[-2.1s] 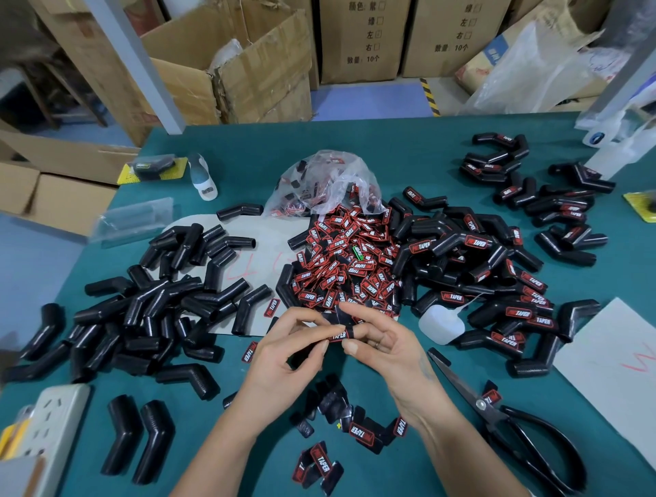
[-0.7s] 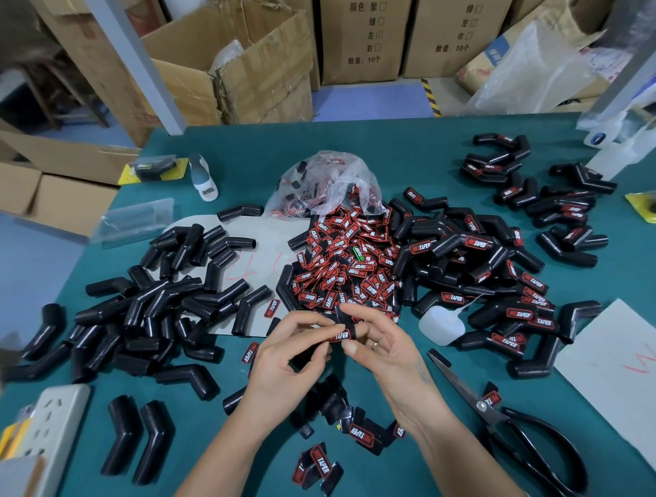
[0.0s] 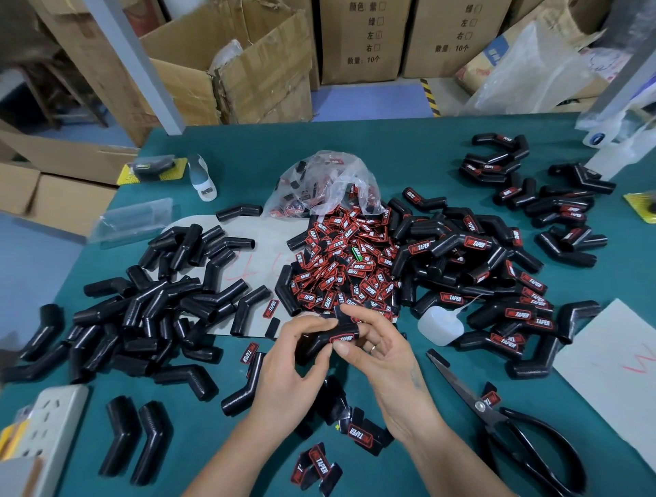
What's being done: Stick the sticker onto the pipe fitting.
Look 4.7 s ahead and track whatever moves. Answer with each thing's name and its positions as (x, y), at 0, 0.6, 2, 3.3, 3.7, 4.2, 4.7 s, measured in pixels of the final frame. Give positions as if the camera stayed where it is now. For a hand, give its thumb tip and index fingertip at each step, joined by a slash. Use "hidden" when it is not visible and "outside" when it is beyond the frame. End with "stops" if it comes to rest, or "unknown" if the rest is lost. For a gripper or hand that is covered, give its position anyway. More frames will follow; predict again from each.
black angled pipe fitting with red sticker: (326, 336) (326, 335) (321, 337) (313, 344) stops

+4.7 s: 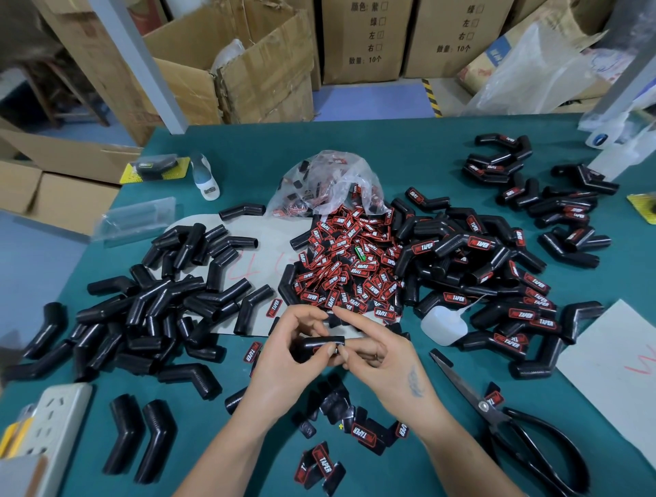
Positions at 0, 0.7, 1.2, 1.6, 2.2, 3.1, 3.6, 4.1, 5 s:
black angled pipe fitting with red sticker: (316, 343) (317, 343) (319, 341) (322, 342) (326, 339) (322, 338) (323, 340) (328, 331) (328, 334)
left hand: (330, 345)/(323, 314) (331, 346)/(327, 317) (324, 345)/(326, 316) (313, 349)/(321, 320) (315, 345)/(321, 315) (317, 346)/(326, 315) (318, 348)/(326, 316) (315, 336)/(324, 323) (325, 338)/(328, 320)
right hand: (341, 349)/(338, 305) (340, 344)/(339, 303) (341, 344)/(339, 304) (343, 343)/(342, 303) (347, 338)/(348, 298) (346, 338)/(346, 298) (347, 347)/(346, 302) (355, 329)/(350, 295) (353, 329)/(358, 293)

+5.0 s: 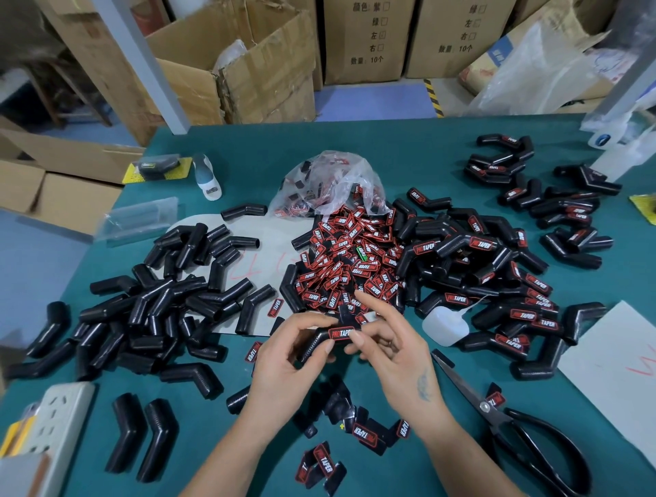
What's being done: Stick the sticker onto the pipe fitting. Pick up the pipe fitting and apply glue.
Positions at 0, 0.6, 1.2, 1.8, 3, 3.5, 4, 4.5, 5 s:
black angled pipe fitting with red sticker: (329, 334) (330, 336) (327, 340) (392, 252) hidden hidden hidden hidden hidden
plain black angled pipe fitting: hidden hidden hidden hidden (207, 316) (253, 298) (326, 321) (329, 322) (333, 322)
white glue squeeze bottle: (446, 326) (446, 326) (446, 326) (446, 326) (446, 326) (444, 317) (451, 319) (465, 322) (459, 336)
left hand: (327, 339)/(330, 320) (326, 338)/(322, 318) (318, 335)/(320, 320) (389, 258)/(397, 242) (210, 331)/(207, 299) (253, 306)/(258, 285) (326, 330)/(327, 290) (337, 327)/(329, 288) (341, 332)/(330, 290)
right hand: (354, 330)/(359, 293) (344, 343)/(359, 290) (338, 346)/(348, 297) (357, 334)/(357, 314) (436, 361)/(445, 339) (438, 325)/(442, 307) (449, 323)/(447, 300) (455, 327)/(455, 305) (447, 343)/(454, 319)

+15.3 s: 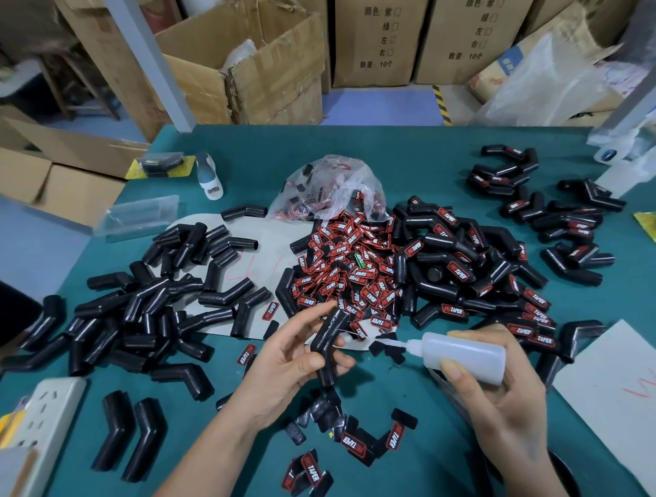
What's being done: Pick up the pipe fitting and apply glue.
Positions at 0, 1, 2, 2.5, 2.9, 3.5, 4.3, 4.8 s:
left hand: (332, 348)/(333, 301) (332, 349)/(333, 300) (339, 355)/(336, 302) (342, 357)/(336, 301) (342, 356)/(335, 302) (341, 359)/(333, 308) (334, 354)/(333, 306) (335, 356)/(335, 305)

